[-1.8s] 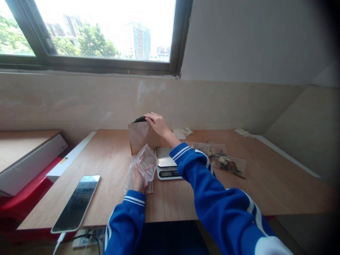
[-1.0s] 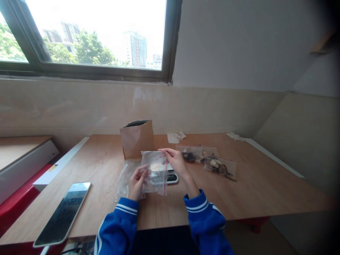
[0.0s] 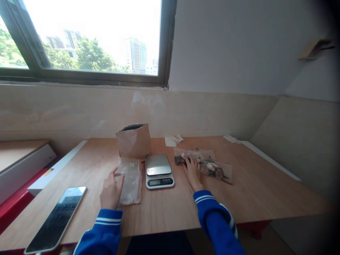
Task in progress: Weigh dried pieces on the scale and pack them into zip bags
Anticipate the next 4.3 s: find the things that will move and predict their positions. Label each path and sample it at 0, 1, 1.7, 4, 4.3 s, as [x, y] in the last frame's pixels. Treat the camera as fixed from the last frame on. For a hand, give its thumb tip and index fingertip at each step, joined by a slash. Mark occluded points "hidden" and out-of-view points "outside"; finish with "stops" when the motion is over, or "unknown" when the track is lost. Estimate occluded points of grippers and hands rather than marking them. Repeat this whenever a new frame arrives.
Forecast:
clear zip bag for dark and tan slices: [184, 157] [162, 201] [163, 200] [161, 204] [164, 207]
bunch of dark dried slices: [180, 160] [166, 203] hidden [156, 202] [157, 202]
left hand: [124, 175]/[118, 168] [160, 188]/[156, 196] [163, 188]/[160, 199] [148, 187]/[154, 182] [149, 189]/[155, 182]
right hand: [187, 165]/[184, 158] [177, 181]/[180, 185] [164, 194]/[154, 189] [173, 195]/[166, 191] [167, 195]/[163, 181]

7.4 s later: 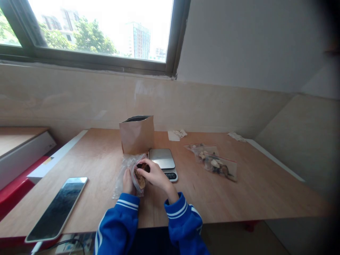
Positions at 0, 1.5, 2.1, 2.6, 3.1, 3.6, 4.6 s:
clear zip bag for dark and tan slices: [137, 176] [138, 171] [139, 172] [139, 172] [137, 174] [138, 174] [137, 167]
bunch of dark dried slices: [143, 168] [145, 107] [136, 120] hidden hidden hidden hidden
bunch of tan and brown dried slices: [140, 181] [138, 171] [138, 172] [138, 172] [137, 172] [140, 174] [141, 162]
left hand: [133, 166]/[136, 164] [135, 167]/[140, 161] [135, 166]/[140, 160] [135, 165]/[140, 158] [134, 165]/[138, 162] [134, 166]/[139, 163] [129, 166]/[136, 161]
right hand: [138, 170]/[137, 165] [140, 103]/[144, 102] [134, 121]/[132, 119] [144, 124]/[141, 122] [138, 180]/[133, 174] [135, 183]/[135, 174] [139, 163]/[138, 163]

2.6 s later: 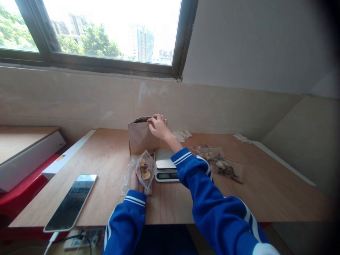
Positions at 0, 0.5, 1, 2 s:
bunch of tan and brown dried slices: [145, 171] [144, 171] [146, 172] [148, 161]
right hand: [151, 124]/[148, 122] [145, 178]/[140, 171] [142, 181]/[142, 172] [146, 162]/[145, 162]

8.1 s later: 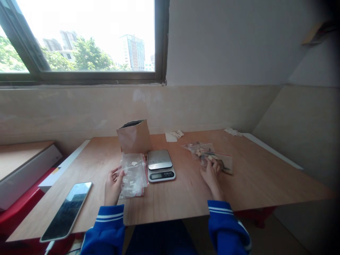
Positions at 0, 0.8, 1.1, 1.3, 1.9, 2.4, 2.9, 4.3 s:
clear zip bag for white and brown pieces: [218, 163] [203, 177] [183, 185] [175, 189] [165, 188] [164, 188] [169, 184] hidden
bunch of white and brown dried pieces: [217, 164] [205, 179] [185, 183] [178, 187] [168, 183] [165, 181] [170, 183] [138, 169]
left hand: [125, 171]/[121, 167] [138, 176]/[136, 168] [156, 178]/[158, 179] [166, 182]/[163, 194] [160, 179]/[164, 185] [162, 182]/[160, 192] [149, 179]/[156, 182] unknown
right hand: [202, 166]/[203, 159] [220, 170]/[217, 168] [193, 168]/[190, 167] [184, 170]/[183, 169] [162, 186]/[162, 194] [165, 184]/[169, 192] [186, 178]/[186, 187] [135, 178]/[137, 167]

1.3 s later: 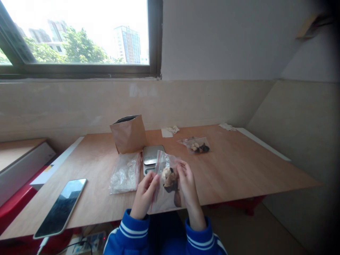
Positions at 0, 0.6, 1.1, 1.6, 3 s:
clear zip bag for white and brown pieces: [167, 183] [157, 182] [157, 182] [161, 178] hidden
bunch of white and brown dried pieces: [171, 181] [160, 177] [157, 175] [162, 177] [132, 164]
left hand: [160, 177]/[157, 188] [154, 173]/[158, 180] [156, 176]/[154, 186] [143, 174]/[150, 177] unknown
right hand: [178, 164]/[178, 164] [156, 181]/[156, 188] [159, 179]/[163, 186] [180, 172]/[180, 181] [130, 174]/[132, 163]

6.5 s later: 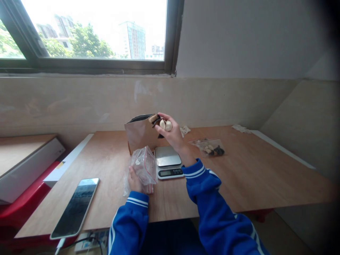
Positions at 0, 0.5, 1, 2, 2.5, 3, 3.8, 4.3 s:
bunch of white and brown dried pieces: [161, 124] [143, 115] [142, 116] [145, 119] [142, 120] [140, 122] hidden hidden
right hand: [155, 127]/[157, 115] [143, 118]/[137, 112] [141, 119]/[138, 113] [144, 119]/[143, 117] unknown

